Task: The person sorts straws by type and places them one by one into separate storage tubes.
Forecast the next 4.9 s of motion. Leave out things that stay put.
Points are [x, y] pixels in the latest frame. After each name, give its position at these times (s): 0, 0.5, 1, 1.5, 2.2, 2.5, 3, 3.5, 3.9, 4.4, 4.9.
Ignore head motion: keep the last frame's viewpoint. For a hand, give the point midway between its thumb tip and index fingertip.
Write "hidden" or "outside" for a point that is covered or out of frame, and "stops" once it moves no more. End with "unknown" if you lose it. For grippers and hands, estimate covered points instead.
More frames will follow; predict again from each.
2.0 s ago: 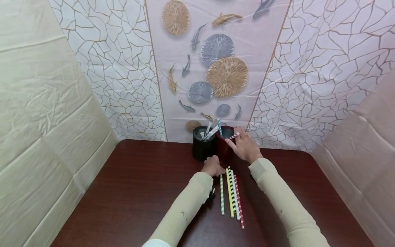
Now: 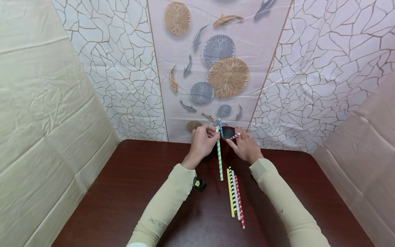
green and white striped straw: [220, 154] [221, 129] [225, 115] [227, 118] hidden hidden hidden hidden hidden hidden hidden
left hand: [222, 132] [224, 109] [229, 98] [230, 101] [234, 110] [234, 119] [231, 148] [229, 163] [229, 169] stops

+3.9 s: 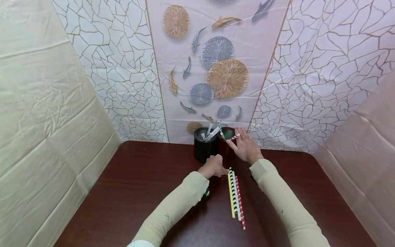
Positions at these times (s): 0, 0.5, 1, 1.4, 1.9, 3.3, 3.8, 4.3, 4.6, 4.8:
yellow straw: [231, 193] [231, 193] [230, 193] [230, 192] [228, 192] [219, 177] [219, 166] [218, 142] [220, 126] [222, 118]
left hand: [229, 170] [230, 172] [231, 173] [231, 172] [230, 172] [224, 155] [224, 142] [223, 120] [224, 105] [225, 98]

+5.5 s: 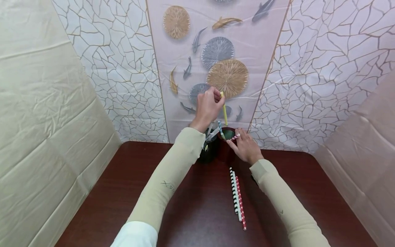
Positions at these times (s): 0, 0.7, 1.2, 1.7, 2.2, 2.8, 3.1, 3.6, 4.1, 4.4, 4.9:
yellow straw: [225, 109] [226, 135] stops
black and white striped straw: [233, 191] [233, 191] [233, 191] [233, 191] [233, 191] [233, 191] [233, 191] [234, 191] [227, 190] [225, 188] [222, 181]
left hand: [226, 97] [230, 109] [233, 122] [231, 144] [232, 157] [231, 169] [232, 171] [234, 170] [230, 170] [228, 168] [222, 164]

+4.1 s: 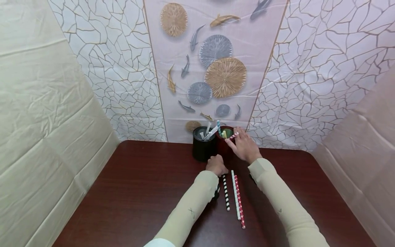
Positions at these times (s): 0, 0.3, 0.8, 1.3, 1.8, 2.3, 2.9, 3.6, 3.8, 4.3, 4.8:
black and white striped straw: [226, 189] [223, 187] [220, 180] [217, 176] [219, 152] [219, 119] [227, 105] [224, 126] hidden hidden hidden
left hand: [228, 169] [227, 167] [220, 163] [218, 155] [219, 133] [220, 105] [230, 93] [230, 106] [229, 107] [227, 114] [226, 129]

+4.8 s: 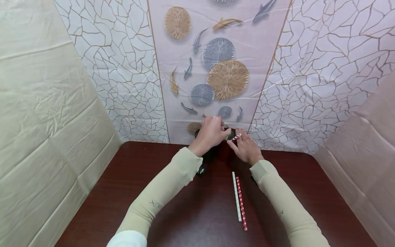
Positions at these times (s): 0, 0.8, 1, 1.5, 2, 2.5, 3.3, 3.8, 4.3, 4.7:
white patterned straw: [237, 197] [237, 197] [237, 197] [237, 197] [237, 197] [233, 196] [226, 192] [217, 179] [215, 164] [214, 145]
left hand: [228, 130] [233, 162] [234, 167] [234, 173] [236, 173] [233, 173] [227, 169] [220, 157] [216, 142] [215, 125]

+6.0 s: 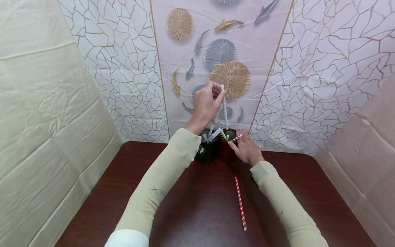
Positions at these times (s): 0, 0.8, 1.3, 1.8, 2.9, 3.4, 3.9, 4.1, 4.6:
white patterned straw: [225, 107] [229, 123] [232, 136] stops
left hand: [227, 91] [232, 110] [234, 115] [236, 132] [239, 175] [240, 181] [241, 178] stops

